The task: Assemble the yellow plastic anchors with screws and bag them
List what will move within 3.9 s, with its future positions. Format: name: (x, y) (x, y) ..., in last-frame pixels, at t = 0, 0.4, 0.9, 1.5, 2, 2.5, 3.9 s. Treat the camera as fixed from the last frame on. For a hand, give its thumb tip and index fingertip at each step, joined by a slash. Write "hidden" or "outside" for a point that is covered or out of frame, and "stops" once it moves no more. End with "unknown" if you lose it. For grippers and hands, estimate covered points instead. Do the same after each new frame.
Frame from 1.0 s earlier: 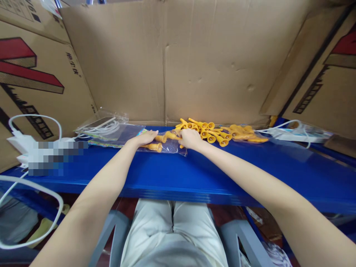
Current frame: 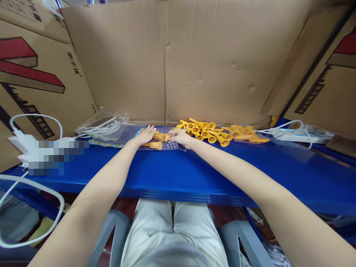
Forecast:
yellow plastic anchor: hidden hidden hidden hidden (224, 132) (229, 130) (200, 145)
right hand: (168, 140)/(165, 137) (167, 135)/(165, 131) (184, 132)/(181, 134) (219, 134)/(215, 136) (225, 138)/(224, 133) (224, 120)/(225, 120) (198, 141)/(194, 140)

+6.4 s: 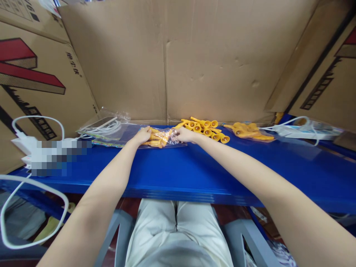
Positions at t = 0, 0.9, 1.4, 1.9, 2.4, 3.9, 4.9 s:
yellow plastic anchor: (220, 136) (220, 136) (218, 137) (216, 137) (219, 121) (182, 137) (166, 136)
left hand: (150, 129)/(151, 127) (151, 127)/(151, 126) (152, 128)/(150, 126) (153, 128)/(151, 126) (153, 128)/(152, 125) (156, 126)/(157, 124) (173, 127)/(181, 125)
right hand: (174, 140)/(171, 141) (219, 135)/(219, 132) (216, 136)/(211, 131) (214, 135)/(209, 133) (220, 126)/(217, 126) (191, 137)/(187, 138) (171, 140)/(170, 139)

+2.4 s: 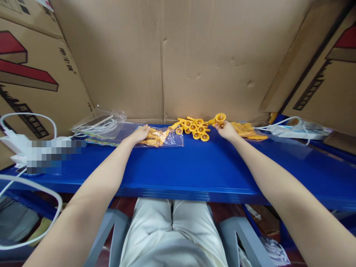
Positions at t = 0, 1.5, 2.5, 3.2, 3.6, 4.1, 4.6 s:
clear plastic bag with colored header: (156, 136) (158, 138) (154, 139) (153, 138) (150, 138) stops
yellow plastic anchor: (215, 120) (178, 136) (161, 135) hidden hidden hidden hidden
left hand: (149, 127)/(148, 124) (152, 125)/(153, 124) (169, 126)/(177, 124) (152, 124)/(146, 119) (139, 117)/(142, 121) (144, 127)/(144, 121) (142, 134)/(148, 129)
right hand: (216, 126)/(213, 126) (187, 136)/(183, 137) (167, 139)/(167, 138) (169, 135)/(170, 135) (163, 134)/(163, 132) (165, 132)/(163, 132) (167, 134)/(170, 138)

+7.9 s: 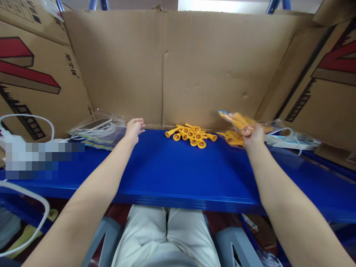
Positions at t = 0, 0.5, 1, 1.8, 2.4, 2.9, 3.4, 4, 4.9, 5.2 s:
clear plastic bag with colored header: (245, 125) (242, 134) stops
clear plastic bag with colored header: (110, 137) (110, 137) (110, 137) (110, 137) (112, 137) (110, 128) (152, 133) (143, 137) (136, 138) (136, 137)
yellow plastic anchor: (209, 136) (209, 136) (209, 136) (209, 136) (209, 136) (209, 136) (209, 136) (209, 136) (211, 133) (214, 119)
left hand: (143, 125)/(144, 120) (148, 127)/(149, 124) (171, 154)/(172, 149) (153, 140)/(152, 133) (132, 141)/(132, 136) (131, 131)/(129, 123) (146, 140)/(153, 140) (144, 142)/(145, 139) (147, 139)/(139, 136) (153, 135)/(146, 134)
right hand: (250, 125)/(248, 120) (243, 133)/(264, 130) (225, 126)/(226, 121) (183, 150)/(178, 146) (183, 150)/(178, 146) (183, 150)/(178, 146) (183, 149)/(178, 146) (191, 138)/(185, 137) (214, 137)/(214, 136) (216, 126)/(219, 122)

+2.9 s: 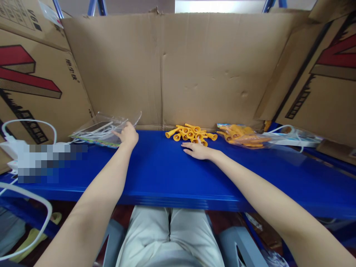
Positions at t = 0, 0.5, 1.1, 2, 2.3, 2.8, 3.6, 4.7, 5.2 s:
clear plastic bag with colored header: (111, 131) (152, 134) (144, 138) (137, 139) (137, 138) (138, 139) (136, 144) (158, 144) (167, 145)
yellow plastic anchor: (210, 136) (210, 136) (210, 136) (211, 132) (214, 118) (177, 137) (171, 146) (163, 145) (162, 144)
left hand: (131, 133)/(130, 125) (147, 141)/(154, 141) (144, 143)/(146, 140) (147, 140)/(140, 137) (154, 136)/(147, 135) (159, 144)/(156, 145) (164, 141)/(164, 143) (147, 122)/(146, 126) (147, 125)/(152, 132)
right hand: (184, 150)/(179, 146) (184, 150)/(179, 146) (191, 138)/(186, 137) (215, 136)/(214, 136) (216, 126)/(219, 121) (184, 142)/(182, 135) (175, 149)/(171, 143) (170, 149)/(170, 147) (169, 149)/(169, 146)

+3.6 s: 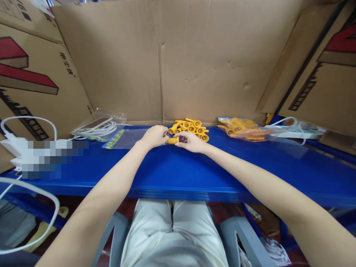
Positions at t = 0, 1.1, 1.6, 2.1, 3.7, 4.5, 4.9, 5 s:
clear plastic bag with colored header: (136, 139) (159, 138) (168, 139) (167, 139) (157, 137) (157, 138) hidden hidden
yellow plastic anchor: (172, 140) (164, 140) (163, 139) (162, 140) (152, 141) stops
yellow plastic anchor: hidden hidden hidden hidden (205, 135) (204, 121) (188, 135) (184, 137)
left hand: (164, 136)/(165, 138) (147, 117)/(146, 121) (147, 120)/(152, 127) unknown
right hand: (176, 143)/(172, 137) (171, 144)/(171, 141) (170, 144)/(170, 141) (170, 145)/(167, 140) (203, 136)/(206, 138) (206, 124)/(208, 122) (191, 138)/(190, 135) (185, 139)/(185, 138)

